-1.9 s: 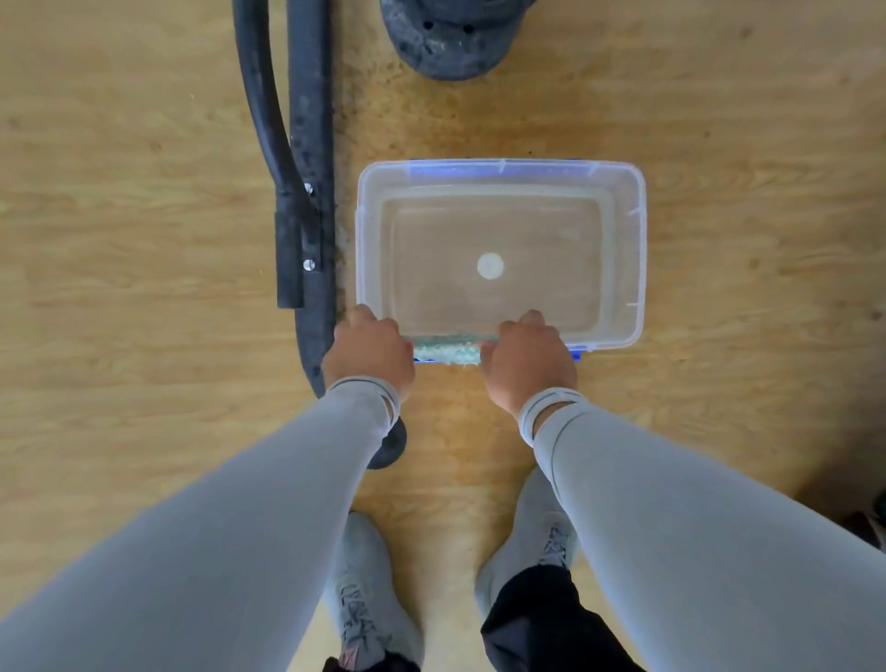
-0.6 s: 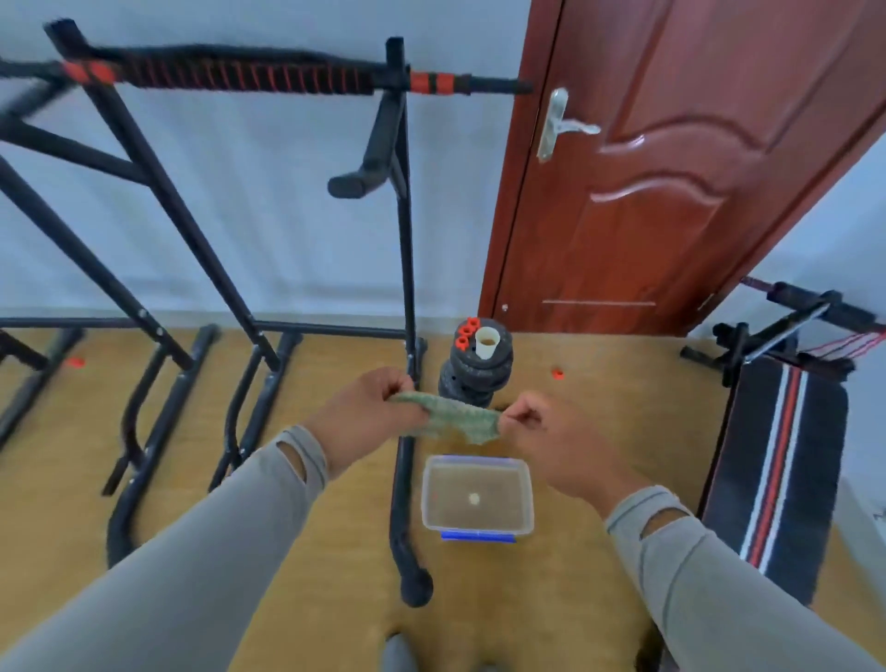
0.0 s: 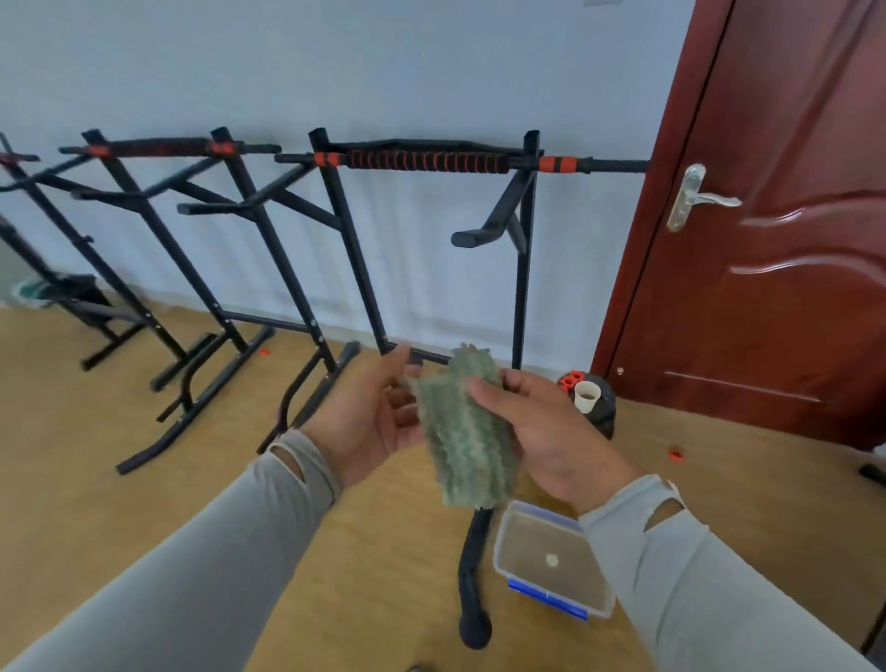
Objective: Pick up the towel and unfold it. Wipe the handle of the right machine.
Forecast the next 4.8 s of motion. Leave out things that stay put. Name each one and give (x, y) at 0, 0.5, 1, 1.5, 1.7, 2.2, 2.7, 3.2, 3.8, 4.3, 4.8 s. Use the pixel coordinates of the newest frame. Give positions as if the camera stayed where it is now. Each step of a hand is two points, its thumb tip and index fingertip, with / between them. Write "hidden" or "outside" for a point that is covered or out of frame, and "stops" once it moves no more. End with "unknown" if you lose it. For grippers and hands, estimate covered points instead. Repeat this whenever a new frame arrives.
green patterned towel: (467, 432) (359, 429) (183, 386) (209, 304) (231, 263) (304, 237) (326, 169) (353, 144) (462, 142) (590, 104) (575, 154)
left hand: (419, 351)/(436, 379) (349, 427)/(347, 401) (168, 354)/(198, 355) (193, 292)/(201, 267) (244, 286)/(250, 247) (306, 200)/(325, 225) (331, 137)/(349, 159) (357, 129)/(370, 131) (462, 135)/(465, 129) (530, 153)/(540, 141) (545, 156)/(550, 157)
right hand: (466, 387)/(461, 394) (369, 399)/(379, 358) (181, 350)/(220, 370) (228, 288)/(226, 286) (256, 244)/(265, 255) (317, 210)/(329, 230) (347, 155)/(350, 150) (353, 123)/(377, 139) (478, 133)/(471, 140) (606, 100)/(602, 101) (576, 159)/(585, 149)

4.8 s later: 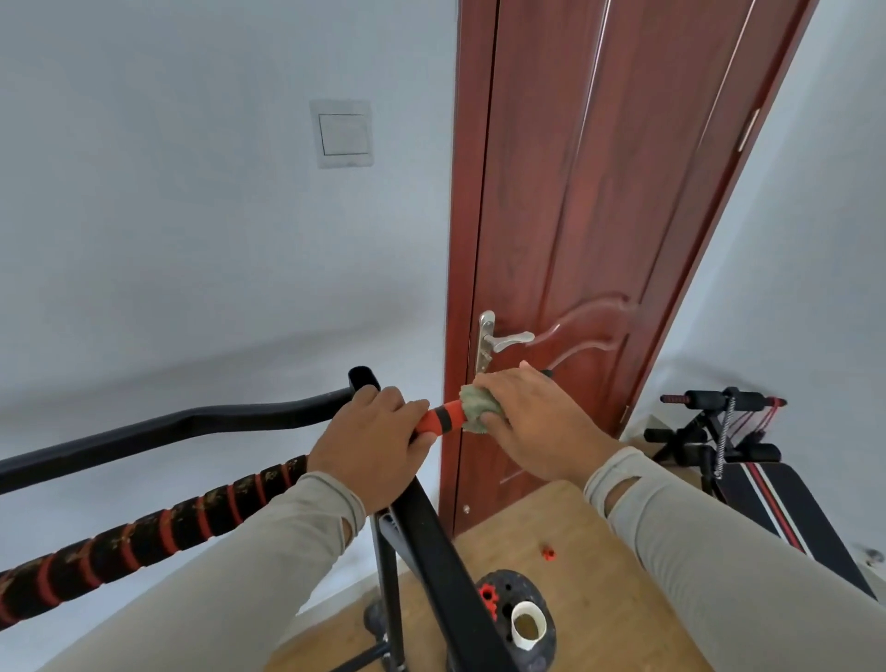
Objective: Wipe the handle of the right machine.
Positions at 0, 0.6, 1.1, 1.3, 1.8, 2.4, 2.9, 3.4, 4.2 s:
green patterned towel: (478, 407) (507, 380) (542, 368) (549, 333) (497, 407) (500, 382) (559, 349) (555, 388) (480, 397)
left hand: (433, 429)/(421, 414) (432, 422)/(428, 398) stops
right hand: (481, 413)/(473, 387) (524, 374)/(524, 392) (569, 373)/(552, 383) (570, 331)/(557, 336) (501, 391)/(487, 384) (508, 375)/(507, 390) (564, 321)/(571, 340) (551, 373)/(558, 389) (492, 404)/(479, 407)

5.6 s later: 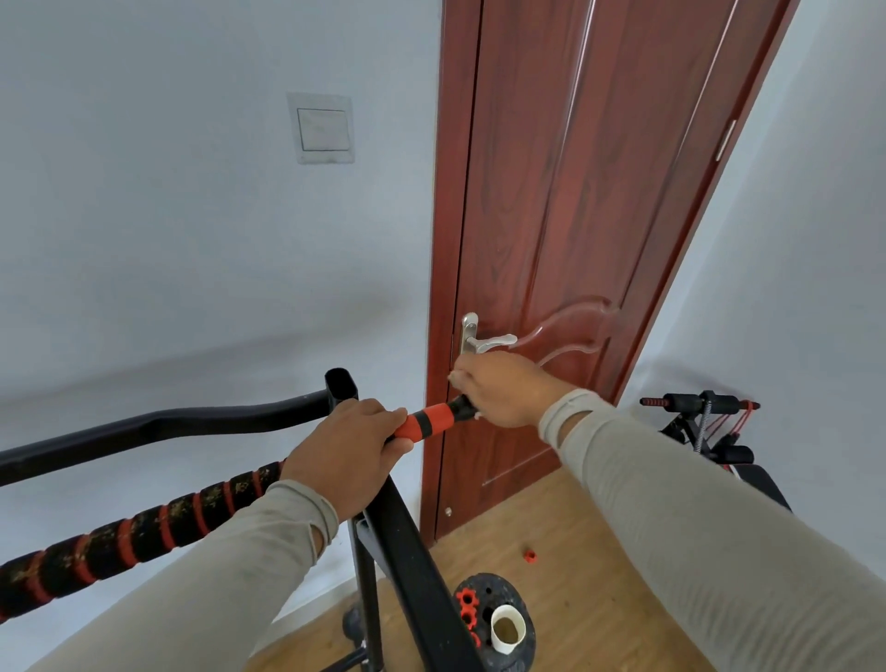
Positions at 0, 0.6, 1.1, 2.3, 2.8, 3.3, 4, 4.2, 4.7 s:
green patterned towel: hidden (503, 385) (506, 385) (276, 475) (236, 462) (257, 446) (266, 424) (252, 387) (227, 483)
left hand: (411, 427)/(407, 398) (411, 430)/(408, 401) (409, 433)/(401, 422) (34, 592)/(46, 544) (21, 586)/(48, 530) (21, 577)/(51, 520) (18, 582)/(49, 517) (18, 578)/(50, 516) (10, 591)/(47, 518)
right hand: (467, 383)/(470, 392) (515, 384)/(515, 395) (519, 399)/(512, 395) (290, 492)/(268, 444) (272, 469)/(248, 447) (278, 430)/(277, 435) (288, 384)/(302, 420) (263, 380)/(274, 395) (187, 497)/(229, 470)

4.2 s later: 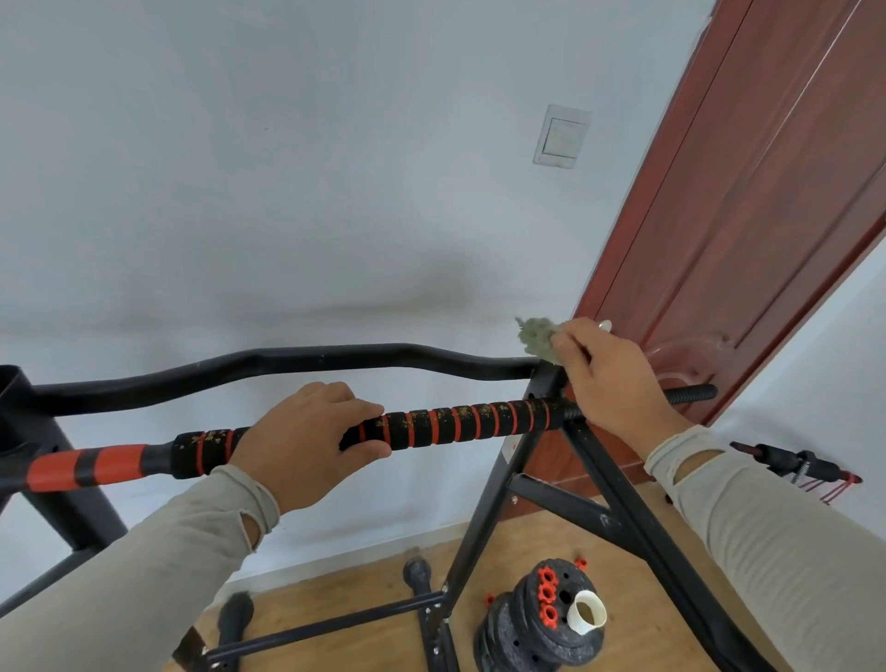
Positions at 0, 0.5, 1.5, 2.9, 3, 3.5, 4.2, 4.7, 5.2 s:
green patterned towel: (540, 339) (504, 407) (432, 422) (502, 414) (512, 404) (582, 434) (505, 422) (497, 410) (488, 398)
left hand: (392, 433)/(387, 398) (391, 440)/(389, 399) (360, 448)/(345, 428) (358, 444)/(344, 426) (359, 444)/(344, 425) (360, 446)/(346, 425) (353, 454)/(345, 423) (328, 452)/(294, 441) (325, 453)/(294, 441)
right hand: (557, 336)/(551, 349) (486, 409)/(493, 399) (465, 445)/(432, 396) (523, 428)/(498, 420) (552, 418)/(513, 402) (608, 424)/(594, 442) (510, 417)/(501, 405) (362, 431)/(359, 439) (514, 427)/(497, 419)

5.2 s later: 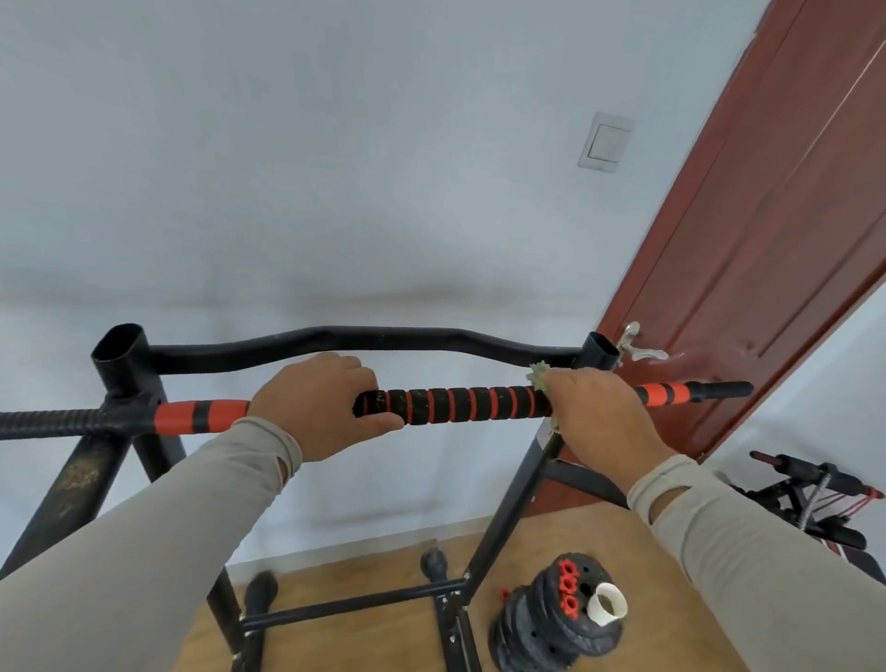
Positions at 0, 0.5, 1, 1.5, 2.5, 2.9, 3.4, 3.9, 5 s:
green patterned towel: (541, 377) (390, 388) (386, 386) (392, 378) (268, 389) (433, 381) (483, 381) (521, 376) (393, 393)
left hand: (402, 414)/(368, 405) (399, 416)/(358, 412) (319, 437)/(287, 414) (271, 419)/(261, 422) (260, 405)/(251, 422) (269, 419)/(260, 421) (272, 417)/(262, 421) (377, 420)/(349, 386) (375, 430)/(344, 415)
right hand: (566, 404)/(549, 396) (400, 403)/(391, 386) (390, 407)/(386, 382) (403, 408)/(404, 404) (291, 416)/(278, 402) (453, 404)/(442, 405) (523, 408)/(491, 393) (533, 407)/(524, 396) (409, 414)/(393, 386)

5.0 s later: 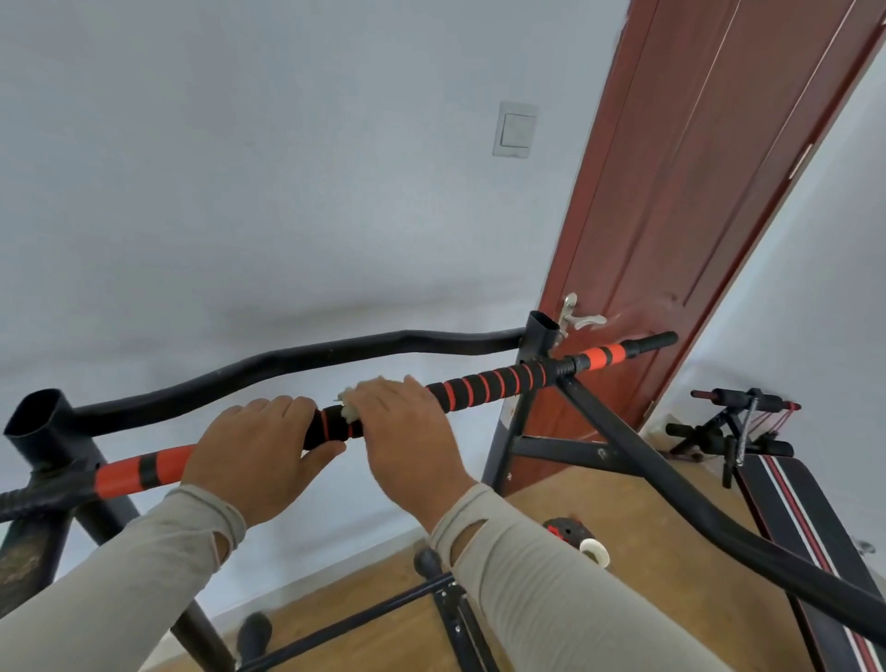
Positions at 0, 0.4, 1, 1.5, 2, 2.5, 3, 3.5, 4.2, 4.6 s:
green patterned towel: (350, 406) (485, 364) (397, 385) (467, 367) (526, 352) (287, 408) (528, 347) (315, 406) (549, 350) (327, 392)
left hand: (338, 447)/(304, 438) (329, 440)/(307, 418) (297, 451)/(285, 430) (287, 461)/(287, 422) (292, 454)/(273, 429) (281, 461)/(266, 402) (312, 450)/(291, 433) (290, 465)/(257, 421) (281, 448)/(252, 436) (278, 442)/(249, 432)
right hand: (370, 423)/(349, 399) (507, 387)/(491, 383) (441, 410)/(423, 411) (275, 451)/(275, 446) (550, 380)/(535, 367) (294, 434)/(280, 410) (548, 372)/(539, 374) (323, 420)/(311, 412) (564, 368)/(555, 365) (336, 425)/(318, 405)

